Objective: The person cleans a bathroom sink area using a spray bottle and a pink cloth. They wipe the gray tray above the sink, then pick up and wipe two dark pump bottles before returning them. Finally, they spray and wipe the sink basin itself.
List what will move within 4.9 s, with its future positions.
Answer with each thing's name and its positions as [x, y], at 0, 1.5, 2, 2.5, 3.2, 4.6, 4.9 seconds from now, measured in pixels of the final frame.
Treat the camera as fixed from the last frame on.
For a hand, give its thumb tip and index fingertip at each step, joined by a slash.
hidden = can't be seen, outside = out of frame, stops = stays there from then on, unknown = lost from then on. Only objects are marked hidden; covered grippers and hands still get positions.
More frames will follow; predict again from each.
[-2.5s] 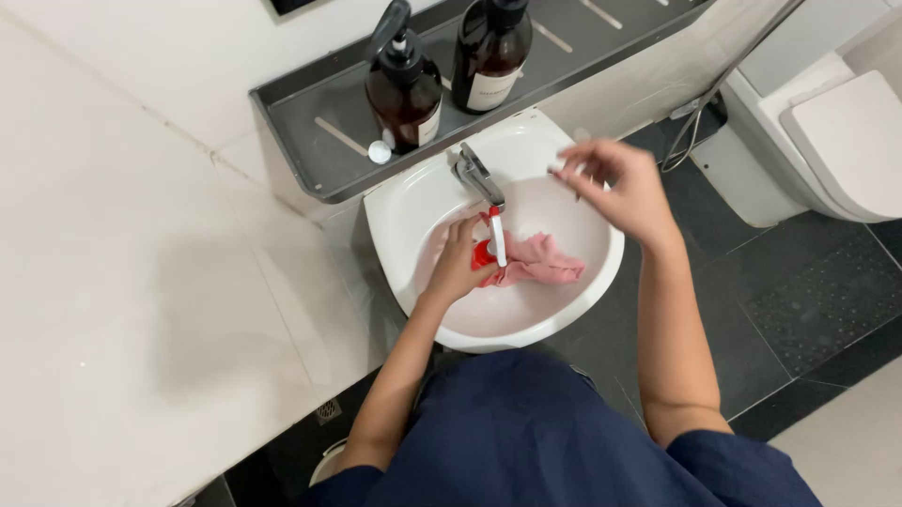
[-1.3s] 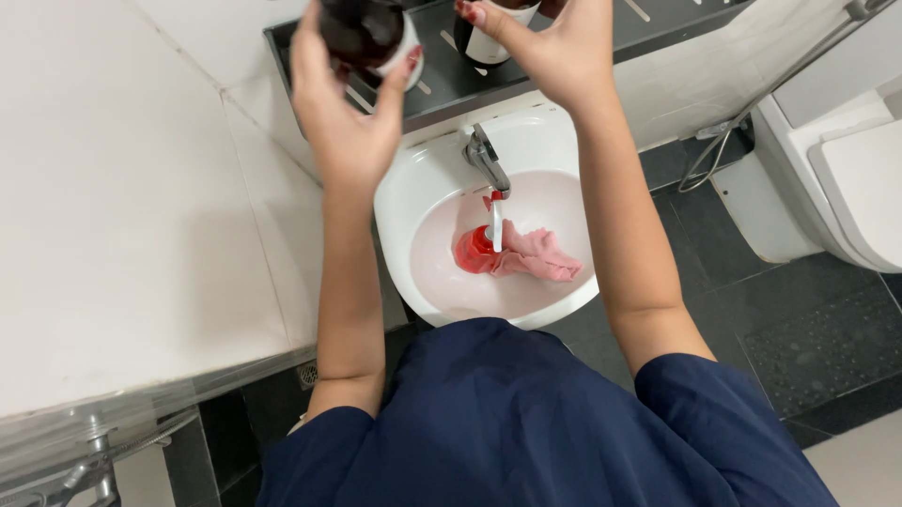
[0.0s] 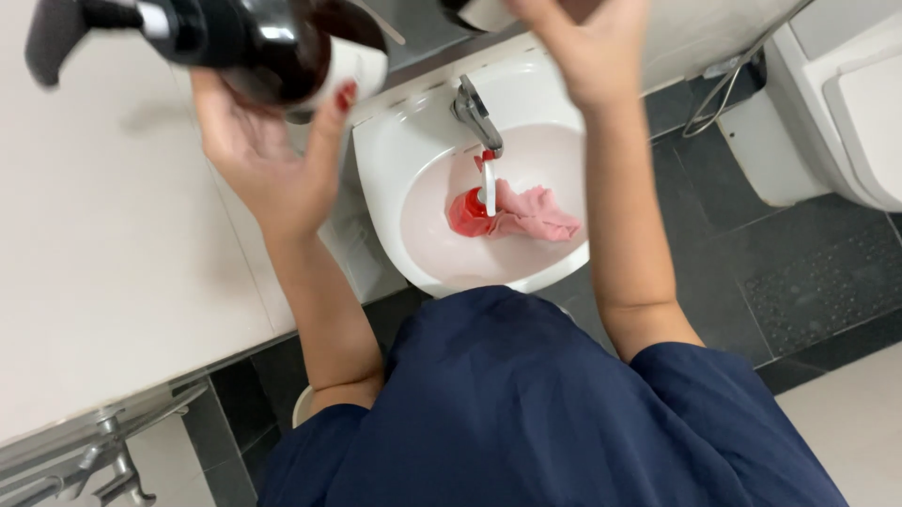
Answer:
dark brown pump bottle: [289, 54] [543, 93] [553, 90] [542, 85] stops
dark brown pump bottle: [486, 11] [602, 93] [605, 93] [585, 88] stops
red spray bottle with white trigger head: [476, 206] [476, 206] [476, 206] [476, 206] [481, 196] [480, 222] [488, 227]
pink cloth: [536, 214] [536, 214] [536, 214] [536, 214] [527, 199] [688, 240] [594, 190]
left hand: [349, 92]/[221, 23] [544, 124]/[532, 79] [544, 132]/[512, 66] [672, 333]/[717, 306] [508, 218]/[485, 204] [505, 199]/[486, 163] [522, 203]/[509, 169]
right hand: [541, 10]/outside [554, 117]/[598, 80] [552, 131]/[616, 80] [568, 169]/[639, 101] [542, 225]/[551, 179] [695, 231]/[689, 224] [581, 205]/[599, 181]

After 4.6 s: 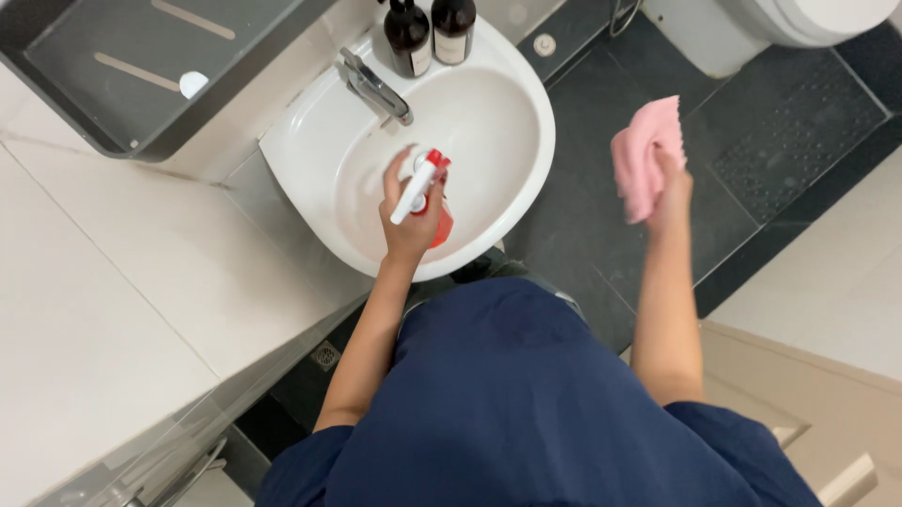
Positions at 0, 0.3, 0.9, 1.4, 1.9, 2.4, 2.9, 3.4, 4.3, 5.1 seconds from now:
red spray bottle with white trigger head: [427, 206] [443, 204] [425, 219] [381, 171] [334, 137] [328, 114] [299, 167] [173, 293] [67, 364] [42, 342]
pink cloth: [647, 155] [540, 132] [556, 224] [613, 206] [666, 145] [684, 128] [691, 129] [668, 69] outside outside
small white round cap: [193, 85] [193, 85] [193, 85] [193, 85] [193, 85] [193, 85] [193, 85] [193, 85] [193, 85] [212, 64]
left hand: [433, 178]/[399, 148] [448, 178]/[421, 146] [426, 198]/[423, 172] [420, 147]/[397, 104] [345, 26]/[357, 40] outside/[372, 12] [293, 42]/[328, 71] [115, 211]/[187, 195] [143, 307]/[166, 252] [153, 305]/[182, 248]
right hand: [648, 144]/[641, 138] [525, 155]/[535, 124] [550, 205]/[543, 214] [629, 191]/[610, 189] [697, 128]/[672, 119] [720, 109]/[689, 93] [730, 110]/[695, 91] [716, 35]/[680, 0] [181, 74]/[120, 53] [190, 85]/[156, 61]

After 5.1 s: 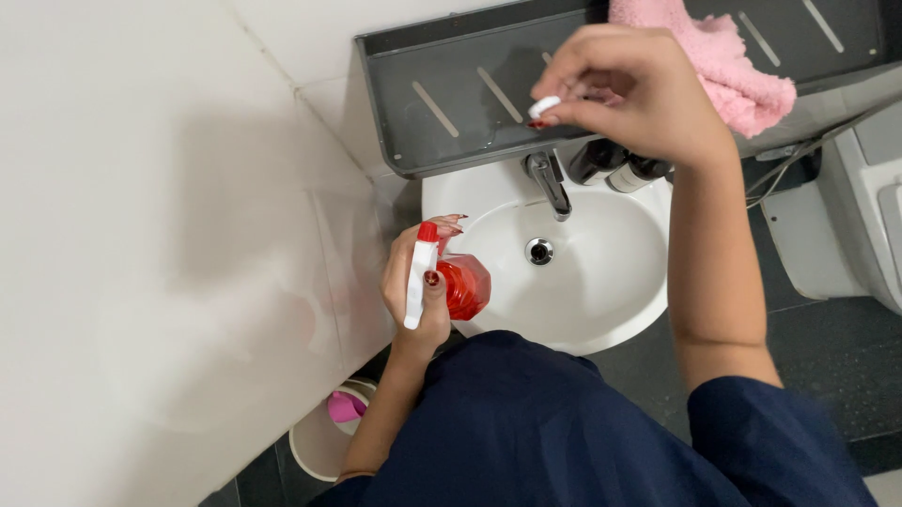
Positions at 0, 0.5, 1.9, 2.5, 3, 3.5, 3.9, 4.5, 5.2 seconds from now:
red spray bottle with white trigger head: [447, 282] [514, 281] [509, 281] [485, 274] [484, 274] [490, 282] [484, 281] stops
pink cloth: [719, 68] [719, 68] [719, 68] [543, 88] [557, 118] [473, 124] [497, 134] [477, 118] [467, 116]
small white round cap: [544, 107] [688, 208] [676, 193] stops
left hand: [436, 269]/[443, 226] [509, 260]/[512, 226] [485, 271]/[482, 233] [479, 218]/[405, 162] [493, 220]/[408, 164] [501, 229]/[417, 168] [499, 229]/[413, 166] [496, 227]/[411, 163] [500, 222]/[413, 156]
right hand: [545, 123]/[539, 97] [691, 216]/[701, 197] [746, 93]/[758, 70] [565, 119]/[530, 91] [587, 140]/[564, 143] [478, 156]/[462, 142] [515, 162]/[486, 156] [498, 135]/[472, 130] [485, 146]/[461, 149]

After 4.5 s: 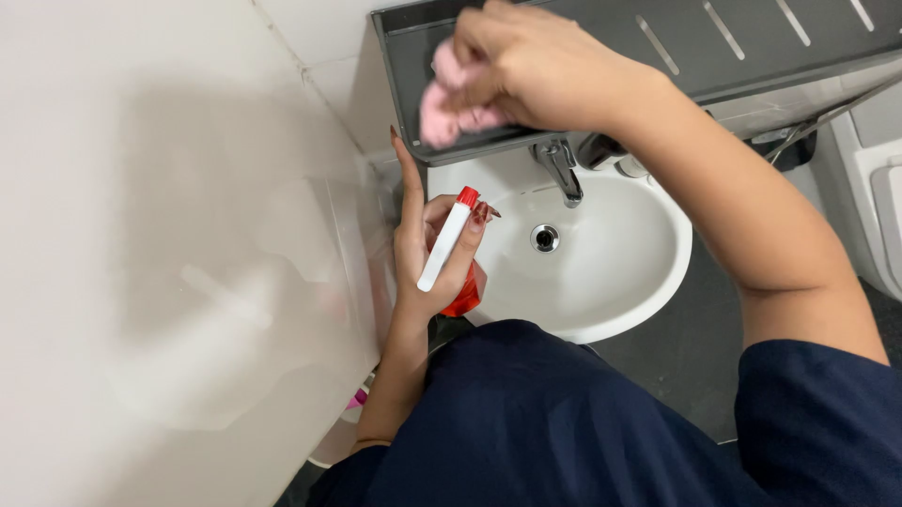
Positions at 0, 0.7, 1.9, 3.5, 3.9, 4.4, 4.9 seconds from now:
pink cloth: [458, 99] [448, 96] [570, 46] [668, 60] [476, 57] [742, 48] [680, 41]
right hand: [481, 118]/[453, 111] [467, 129]/[443, 131] [585, 45]/[580, 31] [682, 2]/[686, 19] [466, 79]/[476, 57] [787, 1]/[792, 2] unknown

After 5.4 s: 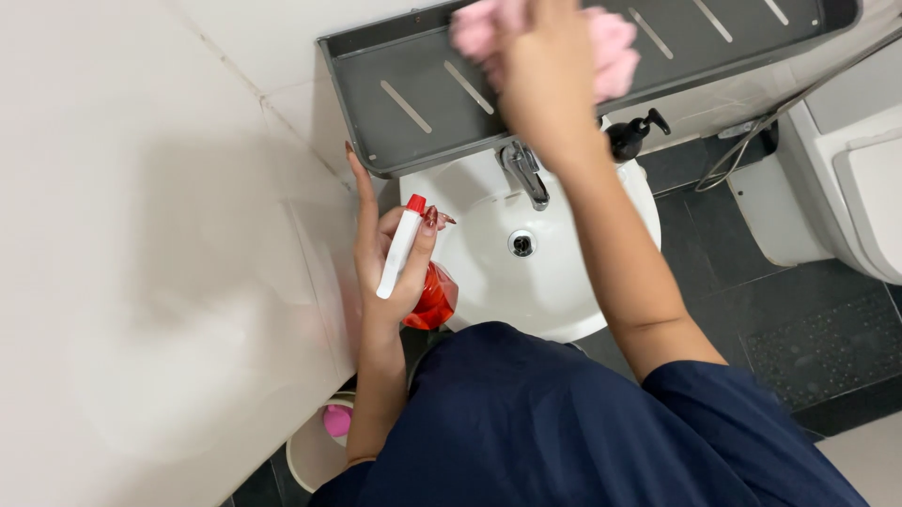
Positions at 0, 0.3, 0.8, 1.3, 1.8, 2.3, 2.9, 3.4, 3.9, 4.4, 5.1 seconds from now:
red spray bottle with white trigger head: [423, 282] [421, 281] [419, 280] [419, 283] [418, 281] [414, 281] [419, 283] [415, 288] [409, 281] [407, 285] [406, 296]
pink cloth: [543, 45] [429, 80] [418, 78] [410, 95] [394, 135] [409, 145] [379, 123] [361, 142] [367, 145] [449, 99] [446, 110]
left hand: [428, 217]/[346, 158] [429, 221]/[351, 160] [433, 222]/[356, 159] [433, 222]/[357, 158] [432, 221]/[350, 161] [428, 219]/[341, 157] [439, 232]/[369, 173] [437, 231]/[380, 174] [429, 224]/[371, 164] [428, 226]/[347, 159] [425, 232]/[355, 168]
right hand: [508, 57]/[507, 25] [368, 86]/[362, 68] [406, 56]/[405, 45] [403, 51]/[406, 44] [378, 133]/[374, 132] [392, 142]/[380, 141] [329, 148]/[329, 135] [354, 161]/[345, 151] [368, 172]/[355, 153] [396, 181]/[390, 156] [354, 181]/[376, 171]

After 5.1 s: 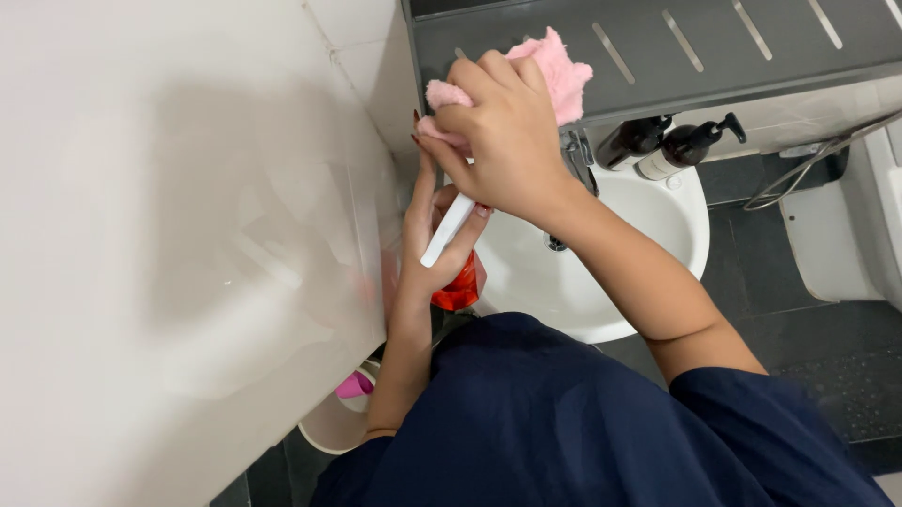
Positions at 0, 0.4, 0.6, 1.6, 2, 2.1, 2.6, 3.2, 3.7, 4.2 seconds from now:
red spray bottle with white trigger head: [454, 268] [451, 261] [449, 265] [457, 258] [478, 254] [481, 254] [566, 282] [664, 224] [677, 219] [670, 222]
pink cloth: [528, 82] [519, 85] [510, 85] [569, 81] [805, 78] [846, 76] outside outside outside outside
left hand: [481, 206]/[421, 133] [474, 205]/[409, 128] [474, 207]/[417, 137] [474, 203]/[412, 130] [487, 193]/[418, 121] [491, 189]/[420, 120] [562, 225]/[518, 184] [750, 135]/[719, 160] [774, 125]/[736, 149] [730, 143]/[708, 156]
right hand: [424, 144]/[448, 137] [455, 154]/[458, 133] [415, 144]/[440, 131] [494, 156]/[509, 127] [807, 106]/[804, 91] [840, 97]/[836, 84] outside outside outside outside

